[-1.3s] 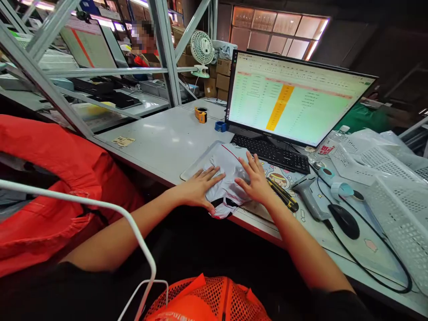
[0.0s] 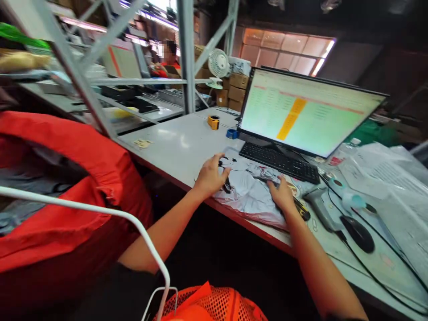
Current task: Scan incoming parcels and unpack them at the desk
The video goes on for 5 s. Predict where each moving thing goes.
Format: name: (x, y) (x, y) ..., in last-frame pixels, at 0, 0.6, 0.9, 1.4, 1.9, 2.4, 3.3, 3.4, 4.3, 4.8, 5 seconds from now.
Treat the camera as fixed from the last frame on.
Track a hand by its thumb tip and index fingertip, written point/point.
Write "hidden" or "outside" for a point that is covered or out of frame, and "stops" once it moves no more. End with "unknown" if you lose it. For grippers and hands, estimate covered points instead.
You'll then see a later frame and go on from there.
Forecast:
large grey plastic mailer: (251, 189) (244, 191) (247, 192) (234, 199) (232, 196) (232, 198) (232, 196) (232, 196) (230, 195) (233, 197) (232, 182)
grey barcode scanner: (321, 207) (321, 207) (321, 207) (321, 207) (321, 207) (329, 191) (322, 198) (322, 198) (325, 205) (327, 209) (327, 209)
black and yellow utility knife: (301, 209) (301, 209) (301, 209) (301, 209) (301, 209) (301, 209) (301, 209) (301, 209) (301, 209) (292, 198) (296, 194)
left hand: (229, 169)/(224, 156) (232, 200)/(234, 185) (251, 176)/(245, 175) (242, 194)/(235, 177) (252, 206)/(256, 194) (254, 208)/(260, 197) (251, 206)/(258, 195) (251, 206)/(258, 195) (250, 203)/(257, 194) (244, 235)/(258, 208) (225, 201)/(241, 185)
right hand: (271, 180)/(278, 174) (263, 189)/(269, 180) (261, 176)/(258, 179) (248, 199)/(254, 178) (298, 190)/(304, 182) (318, 197)/(322, 199) (313, 201)/(322, 192) unknown

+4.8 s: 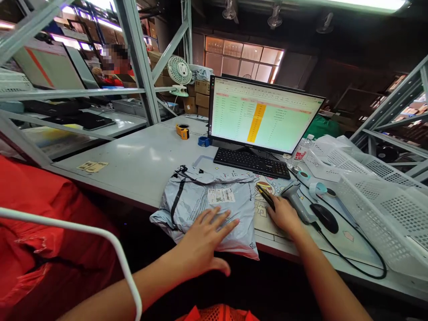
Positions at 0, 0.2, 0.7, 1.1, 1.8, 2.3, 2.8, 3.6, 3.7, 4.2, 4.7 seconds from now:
large grey plastic mailer: (209, 211) (206, 195) (208, 159) (206, 160) (216, 200) (213, 206) (212, 207) (212, 205) (209, 205) (208, 205) (213, 193)
black and yellow utility knife: (267, 197) (270, 193) (233, 166) (242, 159) (271, 205) (278, 210) stops
left hand: (225, 250)/(236, 216) (201, 217)/(216, 196) (190, 160)/(190, 169) (189, 162)/(190, 169) (200, 228)/(197, 243) (223, 202)/(222, 197) (221, 210)/(221, 213) (219, 205)/(224, 200) (219, 204)/(224, 202) (225, 204)/(223, 211) (237, 218)/(224, 226)
right hand: (268, 201)/(268, 192) (280, 205)/(277, 195) (243, 171)/(236, 160) (246, 172)/(242, 148) (276, 208)/(274, 198) (223, 189)/(216, 182) (227, 195)/(217, 186) (227, 193)/(221, 185) (226, 194)/(220, 185) (223, 191)/(225, 183) (239, 178)/(242, 176)

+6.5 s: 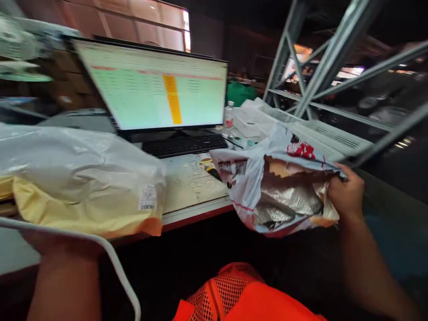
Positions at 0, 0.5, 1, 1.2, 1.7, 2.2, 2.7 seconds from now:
yellow garment in frosted bag: hidden (136, 186) (138, 187) (150, 192) (152, 190) (152, 191) (150, 194)
grey barcode scanner: (235, 163) (235, 163) (235, 163) (234, 163) (215, 164) (216, 162) (211, 163)

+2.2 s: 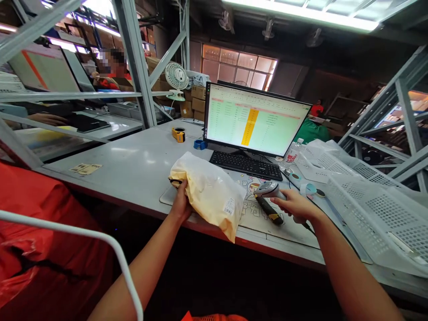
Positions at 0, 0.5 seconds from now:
right hand: (269, 201)/(274, 203) (283, 204)/(285, 207)

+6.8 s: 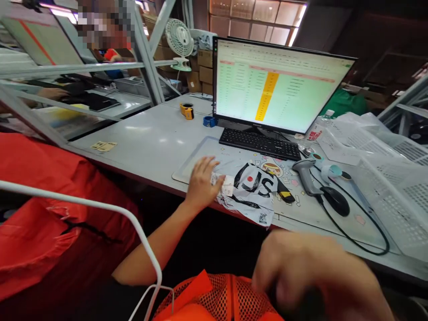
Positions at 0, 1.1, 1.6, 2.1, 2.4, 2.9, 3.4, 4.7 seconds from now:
small grey SF mailer: (244, 189) (239, 188) (236, 187) (236, 189) (237, 191) (235, 190) (236, 188) (210, 161)
grey barcode scanner: (306, 176) (300, 168) (289, 168) (266, 167) (234, 167) (301, 168) (306, 173) (306, 173)
black and yellow utility knife: (284, 191) (284, 191) (284, 191) (284, 191) (284, 191) (284, 191) (284, 191) (275, 177)
left hand: (224, 174)/(219, 161) (206, 171)/(203, 161) (204, 171)/(205, 161) (201, 172)/(210, 169) (200, 172)/(209, 169) (203, 171)/(208, 170) (204, 170)/(206, 170) (190, 147)/(183, 148)
right hand: (273, 256)/(258, 245) (294, 172)/(307, 167) unknown

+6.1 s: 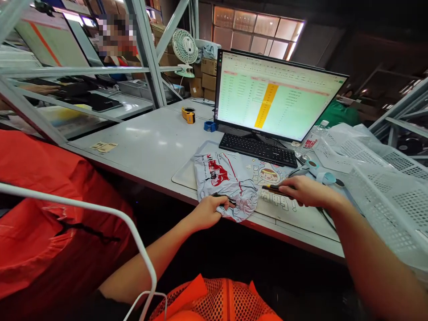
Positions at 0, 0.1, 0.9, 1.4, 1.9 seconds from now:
small grey SF mailer: (225, 183) (225, 183) (228, 195) (229, 194) (226, 190)
black and yellow utility knife: (277, 189) (283, 182) (286, 198) stops
left hand: (217, 214)/(226, 212) (225, 220)/(233, 216) (235, 186)/(236, 187) (238, 185)/(236, 188) (253, 193)/(246, 188)
right hand: (278, 186)/(278, 192) (284, 185)/(282, 184) (237, 172)/(227, 163) (236, 184)/(227, 164) (238, 164)/(236, 160)

